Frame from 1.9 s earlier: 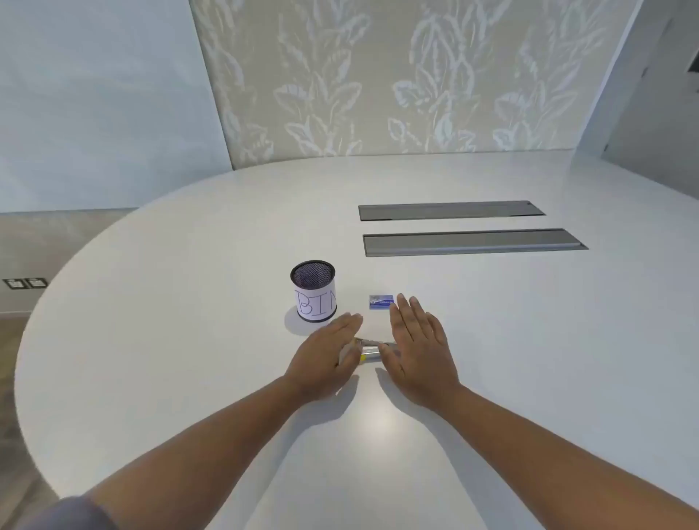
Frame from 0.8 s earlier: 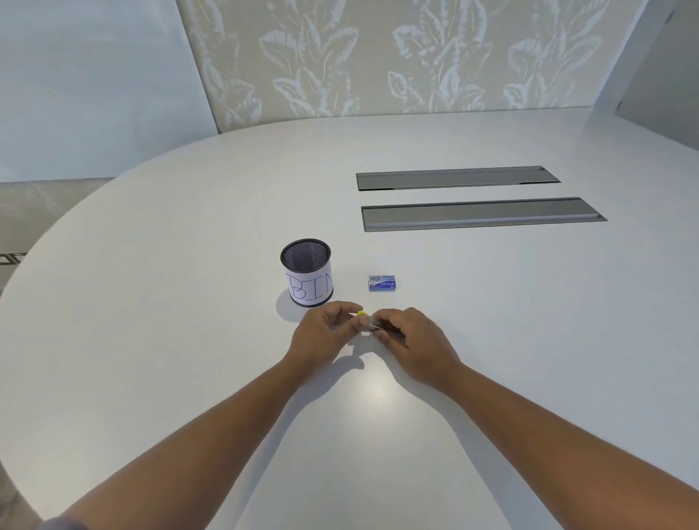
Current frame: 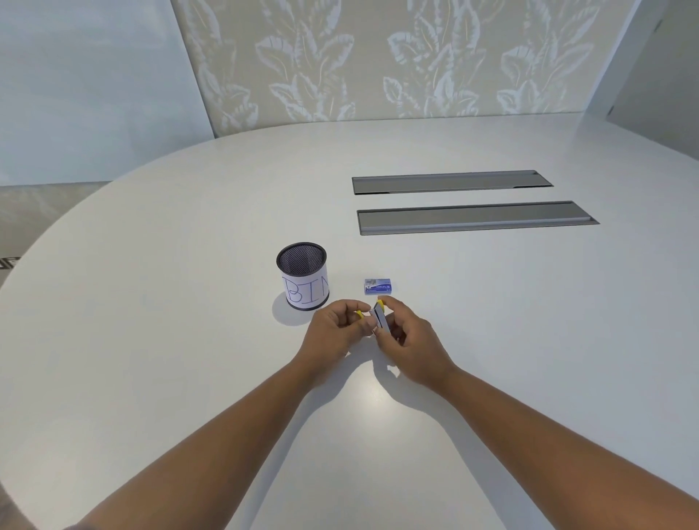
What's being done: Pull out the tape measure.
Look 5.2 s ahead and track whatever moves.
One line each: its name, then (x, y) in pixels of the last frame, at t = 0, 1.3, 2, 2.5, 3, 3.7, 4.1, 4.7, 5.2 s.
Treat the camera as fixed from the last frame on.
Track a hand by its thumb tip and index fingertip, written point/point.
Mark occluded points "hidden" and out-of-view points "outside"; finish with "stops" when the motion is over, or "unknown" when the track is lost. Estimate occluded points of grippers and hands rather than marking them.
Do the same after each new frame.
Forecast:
yellow and silver stapler: (378, 318) (379, 334) stops
left hand: (375, 321)/(372, 312) (367, 332)/(370, 337) (367, 335)/(367, 345) stops
right hand: (378, 328)/(378, 299) (366, 335)/(376, 316) (364, 337)/(375, 334) (364, 337)/(374, 330) (362, 338)/(385, 343) (364, 339)/(386, 345) (363, 338)/(387, 348) (362, 341)/(375, 324) (362, 338)/(378, 334)

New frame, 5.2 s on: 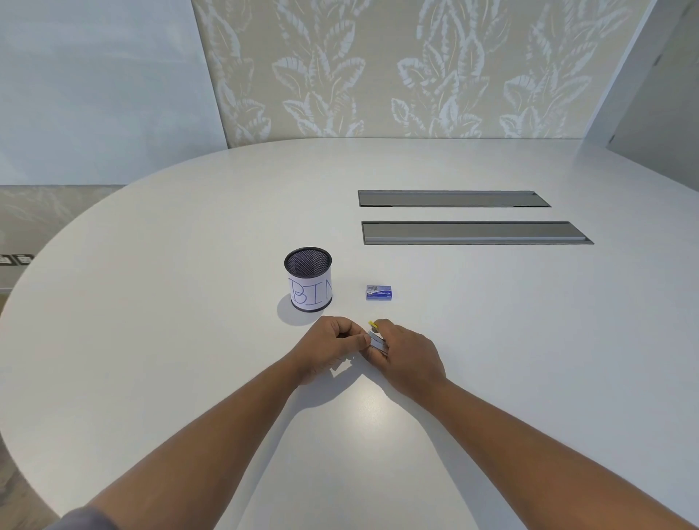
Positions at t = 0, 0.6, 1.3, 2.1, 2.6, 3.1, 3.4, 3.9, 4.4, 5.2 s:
yellow and silver stapler: (377, 340) (377, 340) (377, 339) (375, 339) (377, 331) (374, 323) (374, 322) (381, 329) stops
left hand: (366, 338)/(365, 346) (367, 338)/(366, 346) (365, 337)/(365, 345) (366, 336)/(365, 345) (366, 328)/(358, 342) (364, 327)/(358, 317) (362, 332)/(363, 318) (360, 324)/(361, 326) (363, 329)/(365, 335) (362, 330)/(364, 337)
right hand: (362, 338)/(378, 337) (362, 339)/(379, 339) (362, 338)/(376, 335) (362, 339)/(379, 343) (363, 338)/(372, 320) (376, 332)/(378, 308) (384, 327)/(376, 313) (366, 338)/(377, 310) (375, 333)/(375, 315) (374, 333)/(376, 314)

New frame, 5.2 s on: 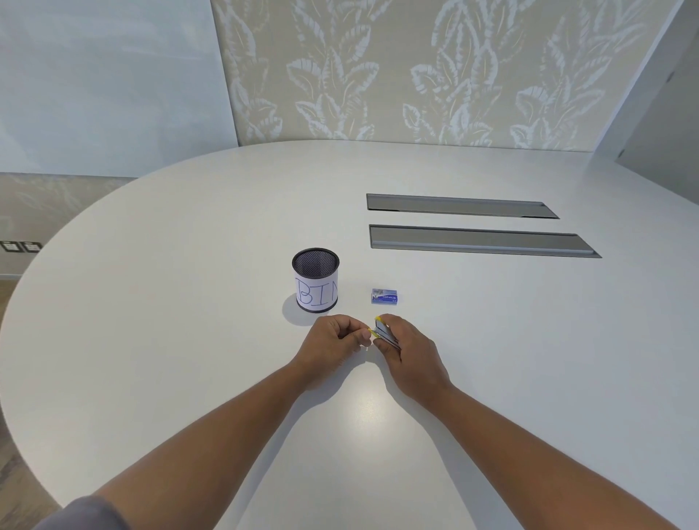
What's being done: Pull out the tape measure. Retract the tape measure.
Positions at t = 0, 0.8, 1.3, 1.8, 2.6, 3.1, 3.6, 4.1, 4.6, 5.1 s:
yellow and silver stapler: (386, 333) (377, 326) (376, 326) (364, 346) (374, 349) (371, 349) (362, 339) (373, 348) stops
left hand: (367, 333)/(369, 340) (363, 326)/(367, 323) (373, 333)/(373, 330) (370, 317)/(375, 317) (368, 314)/(381, 328) (360, 310)/(374, 319) (354, 302)/(362, 306) (356, 309)/(367, 309) (361, 317)/(375, 319) (370, 318)/(371, 320)
right hand: (379, 337)/(381, 318) (383, 332)/(379, 319) (382, 333)/(383, 307) (375, 328)/(380, 323) (376, 319)/(380, 346) (383, 325)/(388, 345) (376, 353)/(394, 358) (377, 369)/(379, 316) (373, 361)/(374, 322) (374, 349)/(383, 350)

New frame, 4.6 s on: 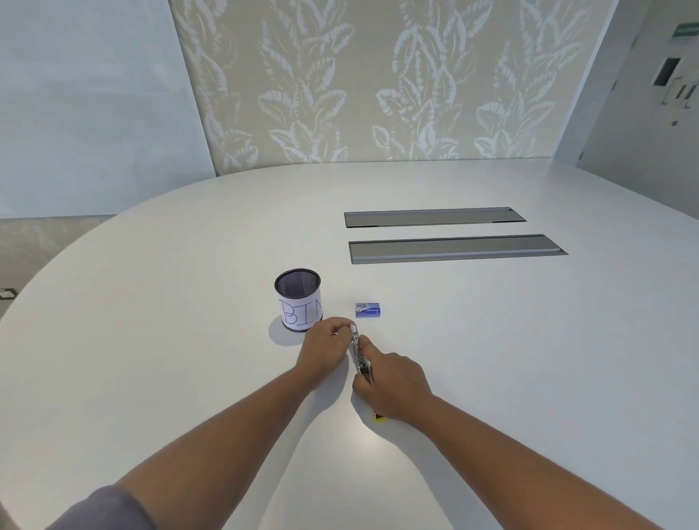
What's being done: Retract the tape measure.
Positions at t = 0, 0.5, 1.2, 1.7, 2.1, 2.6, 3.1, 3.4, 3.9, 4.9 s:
yellow and silver stapler: (364, 366) (363, 365) (360, 361) (360, 360) (363, 382) stops
left hand: (346, 332)/(359, 333) (355, 331)/(356, 334) (354, 334)/(355, 340) (345, 340)/(350, 345) (337, 344)/(351, 341) (336, 344)/(352, 342) (336, 345)/(348, 345) (337, 344)/(349, 344) (343, 339)/(354, 334) (337, 344)/(350, 347)
right hand: (360, 373)/(359, 335) (361, 362)/(369, 362) (361, 361)/(369, 362) (356, 360)/(369, 360) (359, 365)/(355, 337) (355, 364)/(352, 340) (355, 368)/(357, 347) (357, 368)/(361, 351) (365, 345)/(358, 354) (356, 336)/(363, 340)

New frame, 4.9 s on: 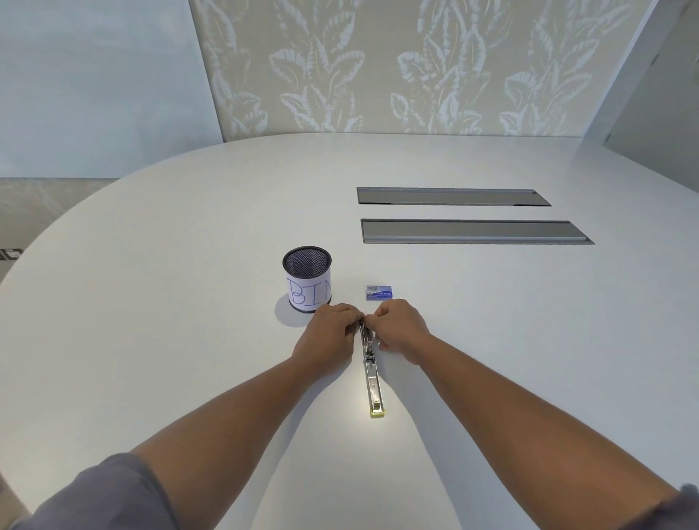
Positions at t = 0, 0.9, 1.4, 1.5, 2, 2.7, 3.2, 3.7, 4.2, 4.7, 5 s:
right hand: (366, 321)/(373, 325) (375, 336)/(367, 336) (379, 335)/(369, 335) (379, 333)/(369, 335) (374, 334)/(369, 333) (372, 336)/(362, 333) (372, 326)/(367, 323) (389, 333)/(390, 328) (398, 323)/(391, 323) (367, 346)/(372, 342) (371, 339)/(374, 346)

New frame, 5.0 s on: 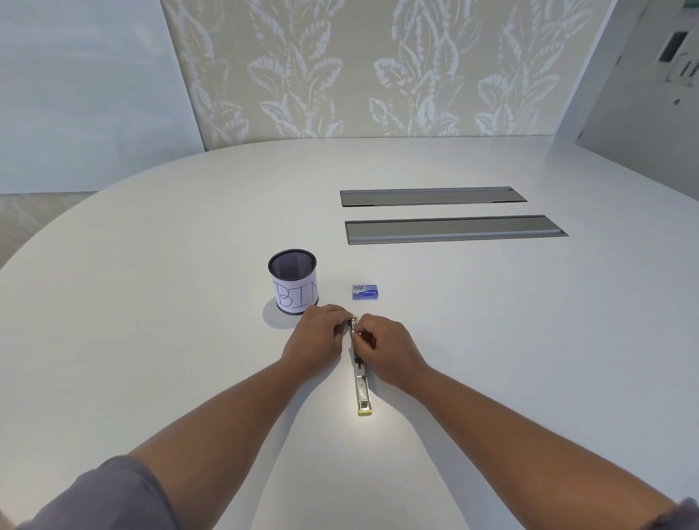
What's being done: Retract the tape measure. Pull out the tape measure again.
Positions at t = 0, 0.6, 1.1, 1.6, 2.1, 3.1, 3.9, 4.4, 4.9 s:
small strip of staples: (378, 327) (378, 327) (378, 327) (378, 327) (378, 327) hidden hidden (300, 257) hidden
left hand: (335, 327)/(352, 323) (335, 327)/(352, 319) (337, 325)/(352, 320) (335, 327)/(354, 323) (338, 325)/(353, 322) (352, 320)/(355, 330) (341, 322)/(353, 317) stops
right hand: (359, 336)/(362, 343) (355, 336)/(367, 350) (360, 334)/(366, 348) (348, 352)/(360, 331) (352, 370)/(360, 338) (377, 330)/(376, 320) (369, 308)/(369, 309) (308, 259)/(306, 265) (348, 269)/(341, 263)

